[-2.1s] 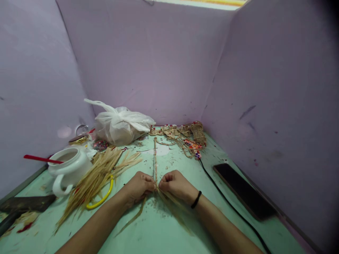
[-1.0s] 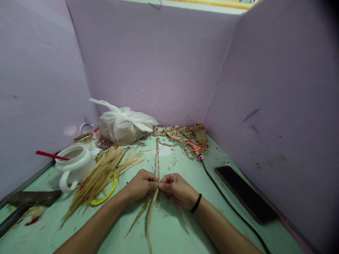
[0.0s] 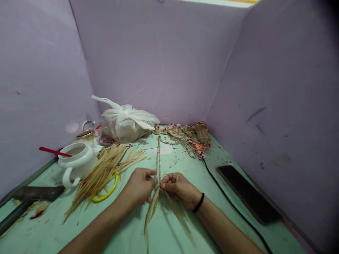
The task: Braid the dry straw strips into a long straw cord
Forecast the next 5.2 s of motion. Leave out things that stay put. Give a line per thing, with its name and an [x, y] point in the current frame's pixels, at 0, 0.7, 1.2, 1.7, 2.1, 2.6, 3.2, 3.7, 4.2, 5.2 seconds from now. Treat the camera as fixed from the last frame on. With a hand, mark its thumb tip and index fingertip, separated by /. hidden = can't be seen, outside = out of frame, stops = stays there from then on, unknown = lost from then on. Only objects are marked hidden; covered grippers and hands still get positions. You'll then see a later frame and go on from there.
left hand: [160, 181]/[161, 183] [155, 202]/[153, 206] [160, 202]/[155, 205] [163, 188]/[160, 192] [160, 191]/[162, 194] [160, 188]/[161, 189] [157, 197]/[157, 205] [160, 194]/[157, 202] [159, 192]/[159, 196] [160, 192]/[159, 196]
right hand: [160, 186]/[164, 186] [165, 186]/[167, 184] [164, 186]/[166, 185] [162, 189]/[165, 189] [166, 197]/[165, 202] [164, 182]/[165, 186] [163, 192]/[163, 192] [161, 191]/[162, 190] [161, 191]/[163, 190] [164, 186]/[166, 189]

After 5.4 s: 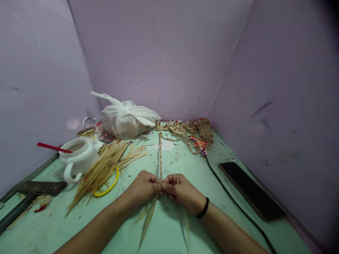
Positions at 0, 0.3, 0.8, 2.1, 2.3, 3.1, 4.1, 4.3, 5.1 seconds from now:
dry straw strip: hidden hidden hidden hidden hidden hidden [215, 200] [196, 208] [192, 218]
left hand: [161, 189]/[160, 194] [156, 190]/[155, 198] [158, 196]/[158, 205] [158, 192]/[155, 195] [158, 192]/[158, 195] [159, 194]/[161, 196] [161, 191]/[160, 195] [165, 189]/[162, 193] [166, 190]/[164, 194]
right hand: [161, 187]/[163, 192] [162, 188]/[163, 190] [161, 189]/[162, 189] [165, 195]/[164, 199] [164, 203]/[161, 212] [162, 166]/[165, 170] [180, 166]/[178, 174] [171, 188]/[169, 189] [166, 190]/[167, 193]

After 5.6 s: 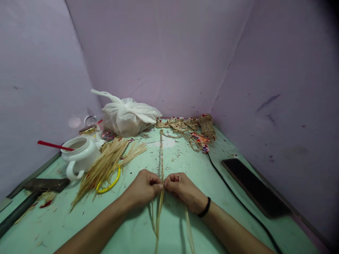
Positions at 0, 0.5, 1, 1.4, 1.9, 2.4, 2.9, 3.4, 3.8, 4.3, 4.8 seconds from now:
left hand: [161, 188]/[160, 194] [168, 204]/[167, 211] [164, 183]/[163, 182] [164, 188]/[161, 191] [165, 190]/[163, 192] [165, 188]/[164, 193] [165, 186]/[164, 193] [164, 189]/[161, 191] [160, 191]/[160, 196] [162, 194]/[162, 199] [170, 204]/[169, 209]

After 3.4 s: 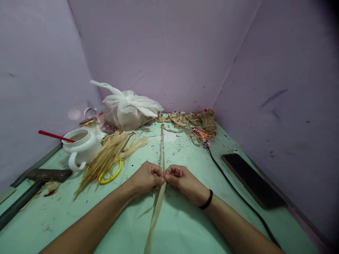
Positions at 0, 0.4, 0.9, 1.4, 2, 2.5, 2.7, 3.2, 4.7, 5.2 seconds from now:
left hand: [166, 181]/[162, 182] [161, 182]/[162, 187] [164, 185]/[164, 190] [172, 195]/[170, 199] [164, 184]/[163, 186] [163, 185]/[166, 188] [164, 184]/[166, 187] [168, 182]/[166, 184] [163, 186]/[164, 190] [163, 187]/[162, 190]
right hand: [163, 176]/[168, 178] [164, 179]/[167, 185] [163, 182]/[166, 181] [163, 179]/[167, 179] [166, 182]/[167, 182] [170, 194]/[168, 199] [167, 197]/[165, 204] [167, 180]/[168, 180] [164, 185]/[166, 183] [170, 189]/[170, 194]

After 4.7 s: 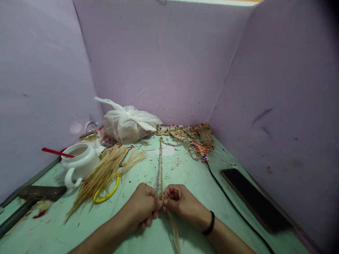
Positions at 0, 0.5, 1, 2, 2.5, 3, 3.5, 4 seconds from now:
left hand: [162, 206]/[163, 211] [162, 207]/[161, 211] [165, 205]/[162, 207] [156, 210]/[153, 218] [131, 166]/[132, 167] [150, 195]/[148, 198] [158, 208]/[155, 215] [164, 206]/[160, 209]
right hand: [163, 205]/[164, 202] [169, 210]/[169, 216] [168, 204]/[172, 212] [163, 204]/[167, 208] stops

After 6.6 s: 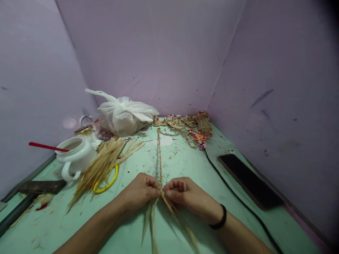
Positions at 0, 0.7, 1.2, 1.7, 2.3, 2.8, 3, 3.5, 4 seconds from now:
left hand: [160, 196]/[159, 198] [163, 195]/[162, 197] [163, 196]/[162, 198] [164, 195]/[162, 198] [159, 196]/[161, 203] [163, 215]/[165, 216] [162, 198]/[158, 209] [159, 197]/[157, 201] [159, 197]/[158, 203]
right hand: [166, 191]/[168, 193] [172, 202]/[170, 202] [173, 203]/[170, 202] [174, 204]/[170, 202] [158, 195]/[164, 197] [159, 195]/[164, 196] [160, 197]/[163, 194] [160, 198]/[162, 196] [165, 208]/[165, 213]

